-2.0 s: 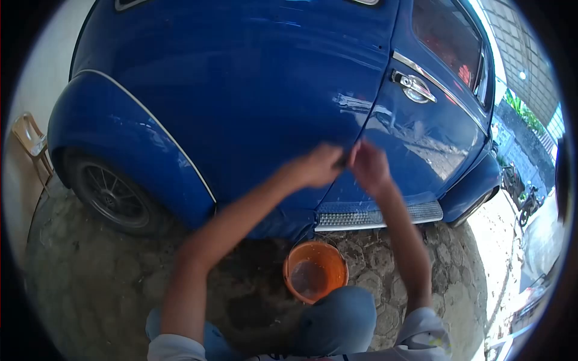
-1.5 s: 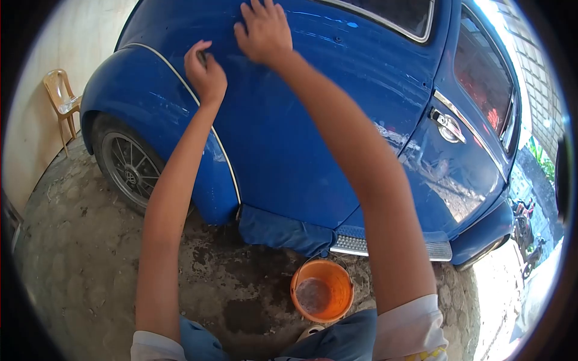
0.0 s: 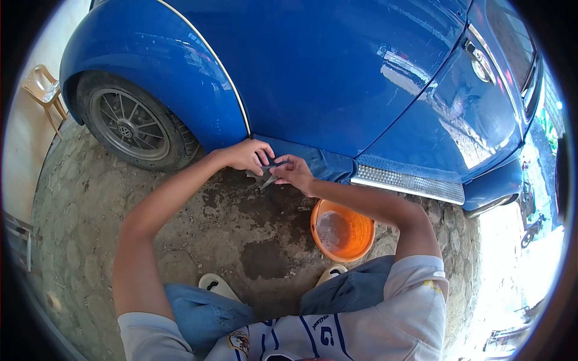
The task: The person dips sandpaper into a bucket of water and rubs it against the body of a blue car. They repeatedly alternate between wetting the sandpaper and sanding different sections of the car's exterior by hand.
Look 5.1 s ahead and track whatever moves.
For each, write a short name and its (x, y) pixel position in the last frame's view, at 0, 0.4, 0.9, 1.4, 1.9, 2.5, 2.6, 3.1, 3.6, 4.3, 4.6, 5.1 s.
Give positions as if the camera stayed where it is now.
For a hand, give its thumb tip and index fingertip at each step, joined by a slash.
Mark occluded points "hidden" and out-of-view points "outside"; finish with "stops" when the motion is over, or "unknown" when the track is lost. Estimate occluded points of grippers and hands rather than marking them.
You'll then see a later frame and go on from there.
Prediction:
olive-grey sandpaper sheet: (268, 174) (269, 158) (238, 79) (157, 34) (172, 70) (167, 48) (167, 43) hidden hidden (221, 130) (141, 32) hidden
left hand: (261, 176)/(271, 158) (269, 137)/(270, 140) (229, 72)/(230, 55) (149, 17)/(146, 1) (168, 58)/(152, 37) (208, 87)/(204, 54) (175, 35)/(144, 16) (228, 141)/(239, 120) (226, 146)/(239, 129) (228, 132)/(235, 107) (144, 19)/(117, 12) (230, 135)/(237, 128)
right hand: (272, 169)/(273, 164) (284, 160)/(278, 152) (256, 89)/(250, 74) (171, 71)/(170, 32) (196, 90)/(184, 59) (259, 119)/(240, 97) (267, 124)/(252, 101) (284, 143)/(267, 124) (273, 145)/(257, 128) (283, 154)/(269, 134) (266, 147)/(252, 128) (287, 168)/(272, 157)

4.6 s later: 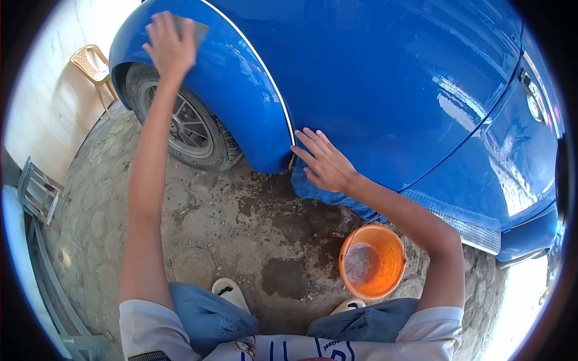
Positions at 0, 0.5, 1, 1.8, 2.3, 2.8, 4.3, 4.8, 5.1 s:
olive-grey sandpaper sheet: (188, 32) hidden hidden hidden (220, 2) (280, 44) hidden (343, 35) (311, 123)
left hand: (191, 20)/(164, 10) (274, 148)/(282, 142) (359, 270)/(361, 267) (403, 136)/(399, 127) outside (284, 36)/(285, 31) (411, 174)/(392, 171) (340, 30)/(331, 24) (318, 118)/(309, 111)
right hand: (308, 168)/(296, 146) (326, 192)/(313, 178) (357, 271)/(356, 275) (425, 152)/(420, 156) outside (381, 67)/(382, 30) (431, 165)/(426, 166) outside (349, 137)/(331, 118)

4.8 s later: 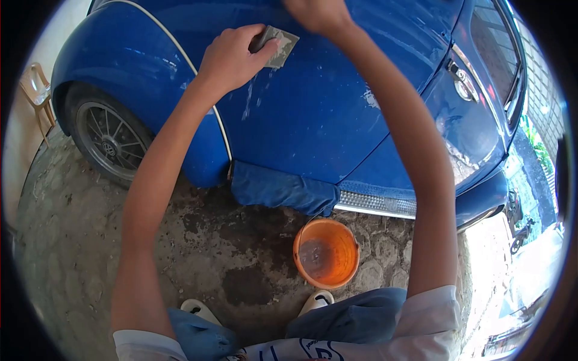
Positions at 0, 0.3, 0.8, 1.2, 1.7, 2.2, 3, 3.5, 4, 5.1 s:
olive-grey sandpaper sheet: (277, 46) (247, 131) (279, 159) (361, 67) (308, 98) (401, 92) hidden hidden (181, 108) (87, 48)
left hand: (275, 42)/(266, 36) (253, 125)/(244, 120) (278, 163)/(276, 152) (283, 120)/(280, 116) (273, 115)/(273, 113) (264, 130)/(265, 130) (252, 116)/(255, 117) (150, 33)/(137, 17) (131, 68)/(125, 44) (52, 120)/(53, 106)
right hand: outside (283, 140)/(265, 124) (285, 168)/(286, 157) (380, 65)/(388, 68) (307, 109)/(304, 79) (379, 101)/(391, 78) (254, 122)/(243, 94) (176, 23)/outside (170, 140)/(157, 115) (72, 87)/(58, 79)

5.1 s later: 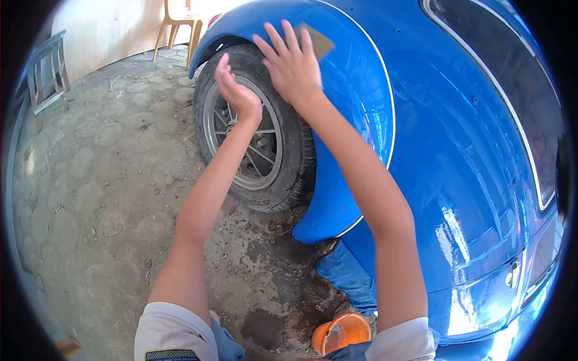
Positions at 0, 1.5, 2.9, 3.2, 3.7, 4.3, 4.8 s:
olive-grey sandpaper sheet: (312, 43) (346, 221) (332, 345) (327, 342) (340, 344) (380, 70) (364, 58)
left hand: (220, 70)/(227, 54) (352, 193)/(357, 186) (335, 348)/(331, 345) (314, 340)/(314, 335) (331, 345)/(333, 338) (379, 29)/(376, 25) (360, 72)/(362, 46)
right hand: (265, 61)/(257, 35) (336, 236)/(322, 229) (329, 328)/(326, 327) (324, 334)/(323, 327) (336, 340)/(335, 331) (398, 56)/(393, 41) (377, 54)/(371, 46)

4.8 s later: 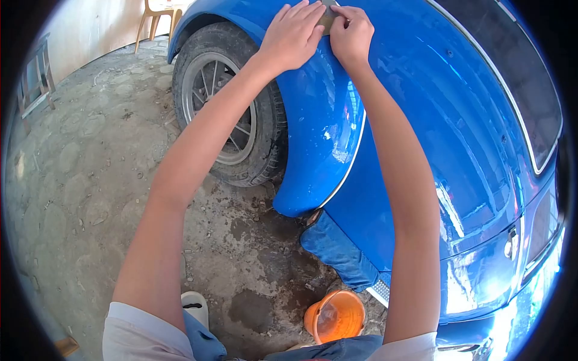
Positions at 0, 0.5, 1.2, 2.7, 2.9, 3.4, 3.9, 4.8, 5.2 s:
olive-grey sandpaper sheet: (327, 16) (306, 17) (278, 19) (263, 223) (253, 219) (250, 218) (256, 215) (353, 317) (324, 318)
left hand: (323, 27)/(323, 5) (318, 11)/outside (301, 22)/outside (248, 234)/(265, 235) (225, 229)/(238, 224) (225, 224)/(233, 217) (228, 224)/(237, 220) (322, 304)/(326, 306) (306, 316)/(310, 312)
right hand: (341, 13)/(335, 6) (343, 56)/(340, 39) (340, 200)/(340, 180) (274, 250)/(265, 239) (249, 241)/(250, 224) (233, 227)/(242, 213) (241, 232)/(254, 217) (361, 307)/(351, 309) (316, 335)/(310, 318)

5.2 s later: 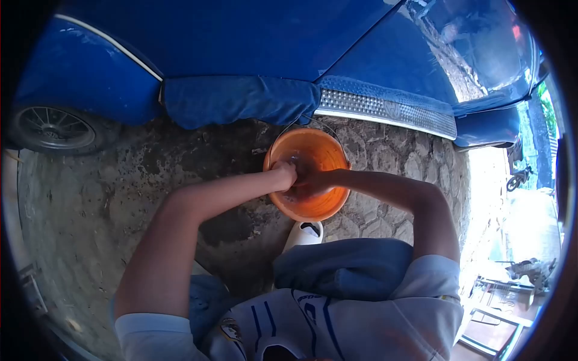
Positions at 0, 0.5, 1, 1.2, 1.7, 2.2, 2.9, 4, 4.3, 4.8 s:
olive-grey sandpaper sheet: (301, 176) (302, 186) (301, 185) (303, 181) (302, 174) (306, 176) (308, 176) (329, 164) (325, 153) (322, 130)
grey folded sandpaper piece: hidden hidden hidden hidden hidden hidden hidden (309, 154) (295, 136) (278, 121)
left hand: (279, 187)/(282, 178) (285, 196)/(291, 177) (286, 188)/(294, 173) (288, 188)/(297, 170) (287, 171)/(297, 152) (284, 173)/(299, 156) (290, 184)/(302, 152) (300, 154)/(306, 144) (292, 133)/(291, 124) (278, 126)/(273, 110)
right hand: (304, 203)/(287, 185) (310, 198)/(302, 191) (306, 189)/(302, 178) (303, 181)/(299, 171) (307, 162)/(303, 157) (313, 165)/(305, 160) (318, 170)/(312, 160) (339, 172)/(325, 157) (337, 160)/(326, 144) (329, 137)/(323, 109)

